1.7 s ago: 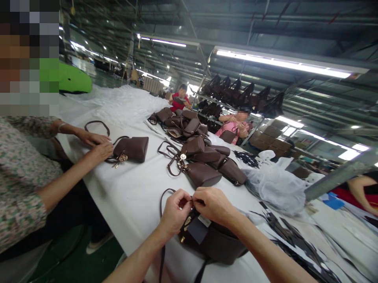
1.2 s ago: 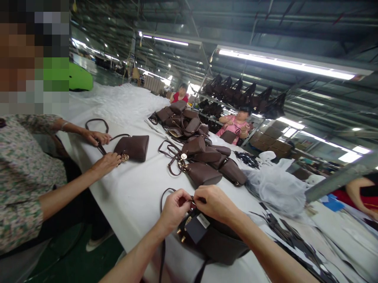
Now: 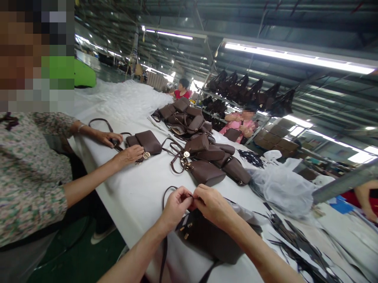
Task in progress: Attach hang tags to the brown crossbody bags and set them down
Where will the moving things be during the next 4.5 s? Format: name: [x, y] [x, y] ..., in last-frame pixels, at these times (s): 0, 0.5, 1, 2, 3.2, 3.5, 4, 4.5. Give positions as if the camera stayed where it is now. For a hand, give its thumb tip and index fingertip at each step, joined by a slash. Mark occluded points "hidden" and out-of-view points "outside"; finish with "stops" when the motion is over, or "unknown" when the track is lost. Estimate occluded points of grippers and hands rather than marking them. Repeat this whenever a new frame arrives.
brown crossbody bag: [217, 237] [216, 236] [216, 236] [217, 234] [219, 235] [221, 231] [220, 231] [223, 229]
black hang tag: [189, 218] [188, 217] [189, 214] hidden hidden hidden [199, 209] [204, 189]
left hand: [194, 200]/[192, 199] [193, 199]/[192, 200] [194, 195]/[193, 197] [194, 196]/[194, 199] [182, 201]/[182, 199] [184, 206]/[184, 201] [185, 210]/[186, 208] [180, 193]/[181, 198]
right hand: [197, 199]/[195, 204] [197, 198]/[194, 204] [197, 196]/[195, 200] [198, 193]/[196, 198] [190, 211]/[196, 209] [196, 212]/[197, 209] [200, 207]/[198, 210] [204, 192]/[204, 199]

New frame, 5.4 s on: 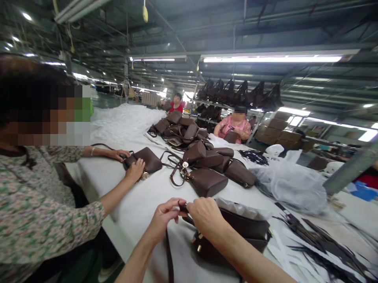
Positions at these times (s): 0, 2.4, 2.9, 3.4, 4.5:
brown crossbody bag: [230, 239] [245, 258] [254, 264] hidden [259, 269]
left hand: [181, 214]/[187, 204] [147, 178]/[149, 180] [197, 90]/[203, 105] unknown
right hand: [192, 210]/[191, 214] [349, 251]/[336, 250] [342, 223]/[333, 225] [315, 226]/[290, 193] outside/[344, 177]

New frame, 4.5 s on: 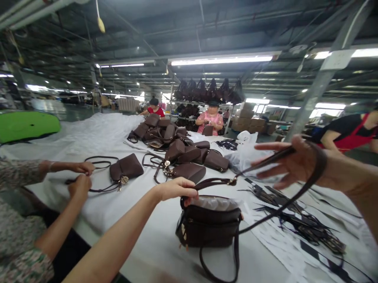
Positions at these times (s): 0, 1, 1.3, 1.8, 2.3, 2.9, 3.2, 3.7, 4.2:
brown crossbody bag: [210, 224] [218, 214] [210, 211] [210, 213] [205, 213] [211, 224] [202, 221] [191, 213] [189, 211]
left hand: [200, 198]/[198, 202] [222, 158]/[221, 167] [186, 147]/[190, 155] [175, 148]/[179, 153] [173, 149]/[174, 147] [191, 151]/[188, 144] [171, 146]/[171, 143] [174, 148]/[174, 149] [195, 156]/[190, 157]
right hand: [282, 137]/[254, 148] [257, 181]/[257, 185] [226, 196]/[229, 210] unknown

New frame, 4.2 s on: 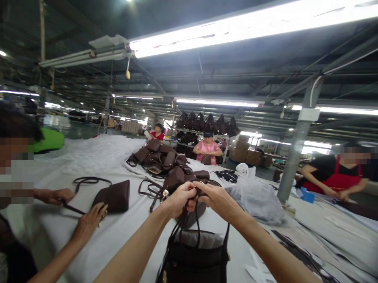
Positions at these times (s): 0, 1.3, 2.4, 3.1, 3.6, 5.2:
brown crossbody bag: [195, 258] [198, 256] [198, 264] [196, 266] [197, 266] [207, 259]
left hand: [202, 190]/[196, 191] [192, 200]/[191, 206] [192, 194]/[190, 200] [207, 214]/[203, 206] [206, 229]/[202, 221] [201, 218]/[190, 222]
right hand: [202, 197]/[192, 184] [199, 184]/[201, 187] [192, 212]/[189, 215] [204, 211]/[205, 217] [203, 204]/[197, 200] [271, 256]/[276, 266]

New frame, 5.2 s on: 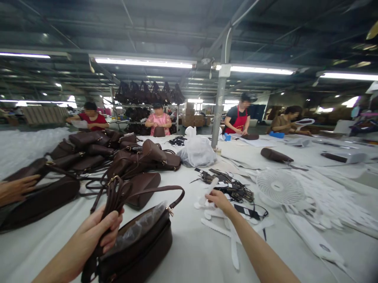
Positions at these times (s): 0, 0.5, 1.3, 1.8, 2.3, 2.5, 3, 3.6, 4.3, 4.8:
brown crossbody bag: [137, 248] [124, 269] [115, 273] [115, 275] outside outside [122, 278] outside [125, 274] [130, 264]
white serrated paper strip: [211, 187] [198, 197] [150, 209] [152, 231] [150, 224] [149, 227] [144, 227] [147, 236] [141, 217] [141, 242]
left hand: [122, 211]/[118, 218] [125, 206]/[124, 212] [124, 205]/[124, 205] [116, 206]/[117, 209] [131, 217]/[127, 209] [130, 216]/[124, 210] [132, 214]/[124, 209] [129, 219]/[123, 210] [128, 194]/[131, 215] [143, 209]/[152, 191]
right hand: [204, 193]/[207, 197] [186, 203]/[191, 196] [134, 213]/[135, 210] [138, 230]/[133, 233] [133, 223]/[138, 208] [135, 222]/[138, 214] [184, 205]/[175, 194] [209, 191]/[213, 188] [140, 215]/[142, 217] [145, 201]/[142, 200]

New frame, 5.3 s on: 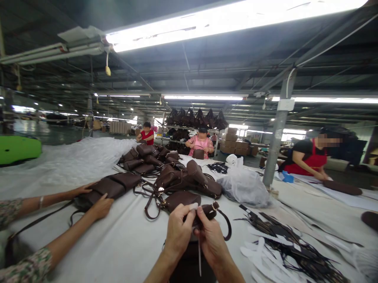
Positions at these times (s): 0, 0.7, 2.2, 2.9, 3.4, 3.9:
brown crossbody bag: [191, 266] [193, 262] [194, 257] [194, 256] [197, 265] [208, 264]
white serrated paper strip: [198, 236] [194, 217] [195, 220] [193, 196] [194, 214] [200, 217]
left hand: [193, 210]/[198, 215] [192, 208]/[195, 212] [189, 212]/[192, 214] [195, 227]/[205, 210] [192, 223]/[202, 202] [207, 258]/[210, 251]
right hand: [197, 208]/[194, 211] [203, 227]/[196, 218] [193, 208]/[194, 213] [191, 184]/[189, 188] [204, 230]/[196, 203] [203, 212]/[211, 222]

